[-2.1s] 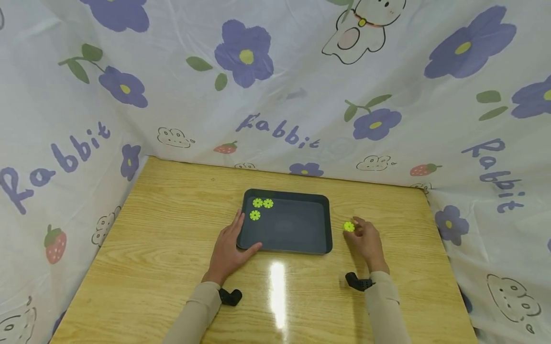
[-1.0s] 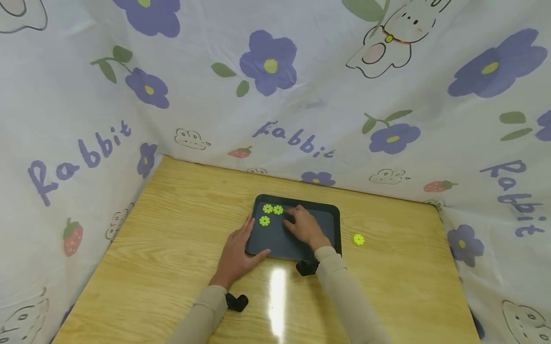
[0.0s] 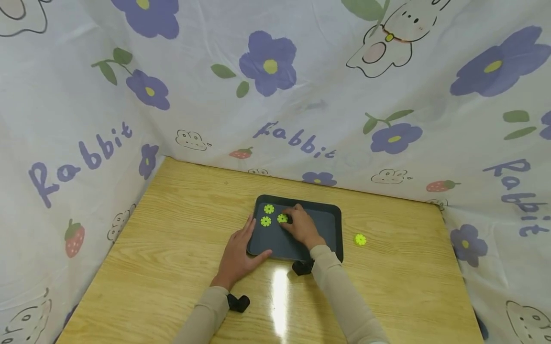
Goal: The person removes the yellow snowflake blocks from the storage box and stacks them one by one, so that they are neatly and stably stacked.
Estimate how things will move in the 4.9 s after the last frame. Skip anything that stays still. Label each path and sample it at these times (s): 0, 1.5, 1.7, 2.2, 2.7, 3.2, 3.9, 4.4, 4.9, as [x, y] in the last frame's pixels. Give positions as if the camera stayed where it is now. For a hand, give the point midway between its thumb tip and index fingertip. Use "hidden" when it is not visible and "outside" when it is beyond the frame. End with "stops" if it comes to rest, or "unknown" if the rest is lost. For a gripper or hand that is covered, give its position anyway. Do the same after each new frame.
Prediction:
yellow snowflake block: [282, 219] [298, 219] [309, 217] [345, 220] [368, 233] [363, 236] stops
right hand: [273, 217] [288, 218] [298, 217] [334, 220] [357, 231] [352, 235] [351, 236] [351, 222] [311, 199]

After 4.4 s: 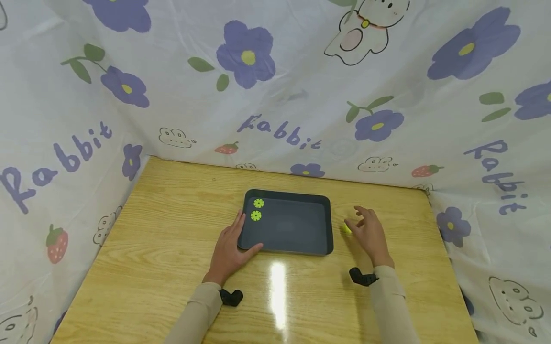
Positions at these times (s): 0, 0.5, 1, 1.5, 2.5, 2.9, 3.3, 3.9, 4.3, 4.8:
yellow snowflake block: [256, 216] [256, 216] [256, 216] [255, 217] [258, 219] [269, 220] [298, 218] [355, 222] [351, 226] [350, 227]
right hand: [339, 213] [299, 192] [259, 208] [248, 216] [249, 219] [261, 220] [289, 219] [344, 220] [343, 226] [342, 227]

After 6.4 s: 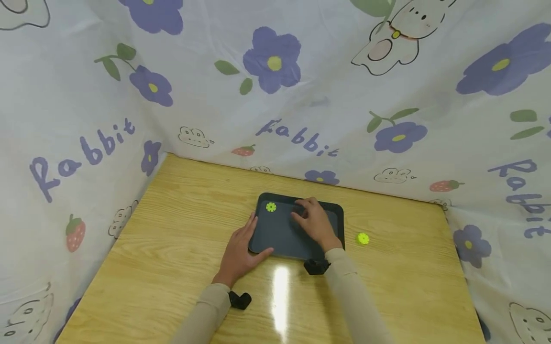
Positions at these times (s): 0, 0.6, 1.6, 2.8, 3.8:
yellow snowflake block: [271, 206] [275, 218] [281, 224] [310, 225] [366, 235]
right hand: [286, 207] [268, 216] [270, 223] [299, 224] [356, 233]

